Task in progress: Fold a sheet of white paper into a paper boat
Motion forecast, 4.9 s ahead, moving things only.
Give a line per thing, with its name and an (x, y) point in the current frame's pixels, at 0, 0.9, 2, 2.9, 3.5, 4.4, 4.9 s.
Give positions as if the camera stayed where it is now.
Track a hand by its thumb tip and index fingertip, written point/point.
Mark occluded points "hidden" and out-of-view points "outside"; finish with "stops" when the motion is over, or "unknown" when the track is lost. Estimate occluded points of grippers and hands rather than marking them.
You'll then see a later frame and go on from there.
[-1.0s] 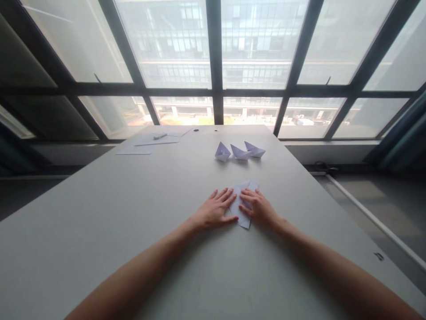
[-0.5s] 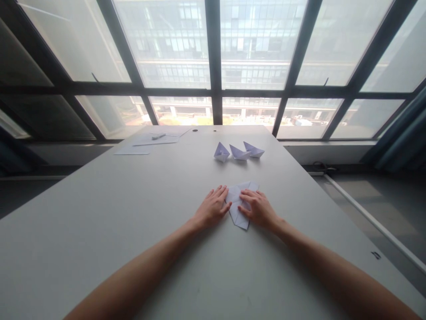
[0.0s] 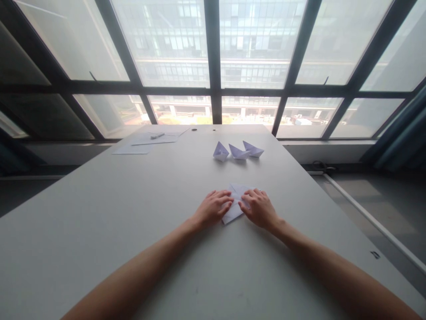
white paper sheet being folded: (236, 204) (241, 211) (236, 202) (233, 202) (234, 199) (235, 196) (233, 195)
left hand: (231, 203)/(236, 201) (237, 218)/(244, 204) (236, 212)/(236, 195) (236, 214)/(237, 195) (235, 210)/(233, 196) (236, 210)/(241, 197) (240, 216)/(241, 194)
right hand: (241, 203)/(243, 202) (246, 202)/(239, 191) (243, 205)/(235, 199) (240, 208)/(233, 207) (240, 210)/(236, 202) (244, 201)/(239, 202) (234, 210)/(234, 194)

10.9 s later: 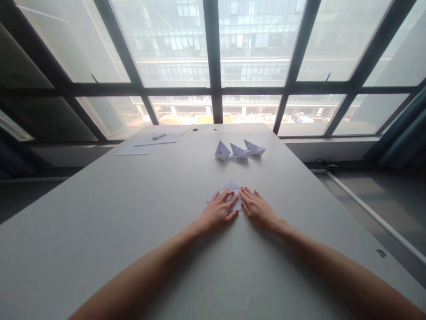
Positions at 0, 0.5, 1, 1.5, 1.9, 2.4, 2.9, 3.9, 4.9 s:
white paper sheet being folded: (236, 196) (237, 197) (237, 196) (237, 197) (237, 197) (233, 200) (240, 201) (238, 206) (239, 199)
left hand: (238, 211)/(240, 195) (238, 211)/(240, 195) (233, 205)/(237, 196) (233, 207)/(238, 195) (234, 204)/(235, 195) (235, 206)/(233, 198) (237, 211)/(243, 204) (240, 210)/(242, 200) (233, 205)/(239, 198)
right hand: (242, 204)/(239, 192) (242, 204)/(239, 192) (243, 204)/(239, 191) (246, 202)/(243, 190) (243, 200)/(243, 202) (241, 203)/(236, 207) (242, 202)/(235, 195) (243, 203)/(240, 193) (249, 203)/(239, 197)

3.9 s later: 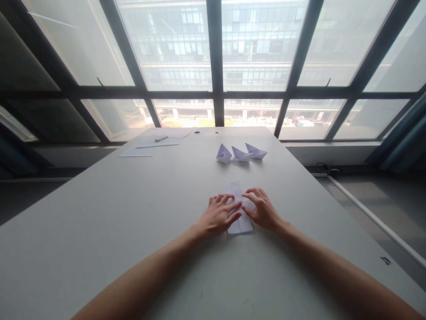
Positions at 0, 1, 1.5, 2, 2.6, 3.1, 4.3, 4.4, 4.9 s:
white paper sheet being folded: (239, 209) (240, 202) (238, 201) (238, 200) (238, 199) (238, 193) stops
left hand: (241, 214)/(243, 204) (234, 208)/(240, 202) (234, 208)/(239, 202) (234, 208)/(239, 201) (233, 207)/(238, 200) (227, 200)/(237, 199) (239, 214)/(239, 196) stops
right hand: (244, 206)/(241, 196) (250, 206)/(239, 200) (245, 208)/(238, 199) (246, 208)/(239, 198) (247, 205)/(239, 201) (253, 200)/(241, 197) (237, 217)/(235, 195) unknown

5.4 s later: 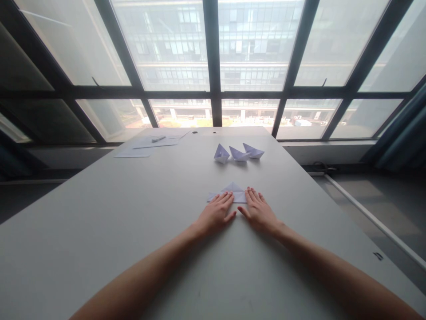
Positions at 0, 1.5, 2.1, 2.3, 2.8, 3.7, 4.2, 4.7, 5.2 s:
right hand: (238, 207)/(246, 191) (238, 209)/(237, 193) unknown

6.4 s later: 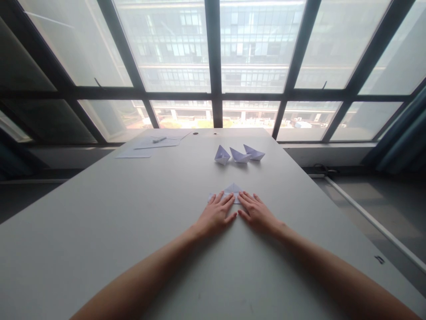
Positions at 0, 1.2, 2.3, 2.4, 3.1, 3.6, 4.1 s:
right hand: (239, 212)/(236, 195) (242, 206)/(249, 190) (239, 210)/(234, 198) stops

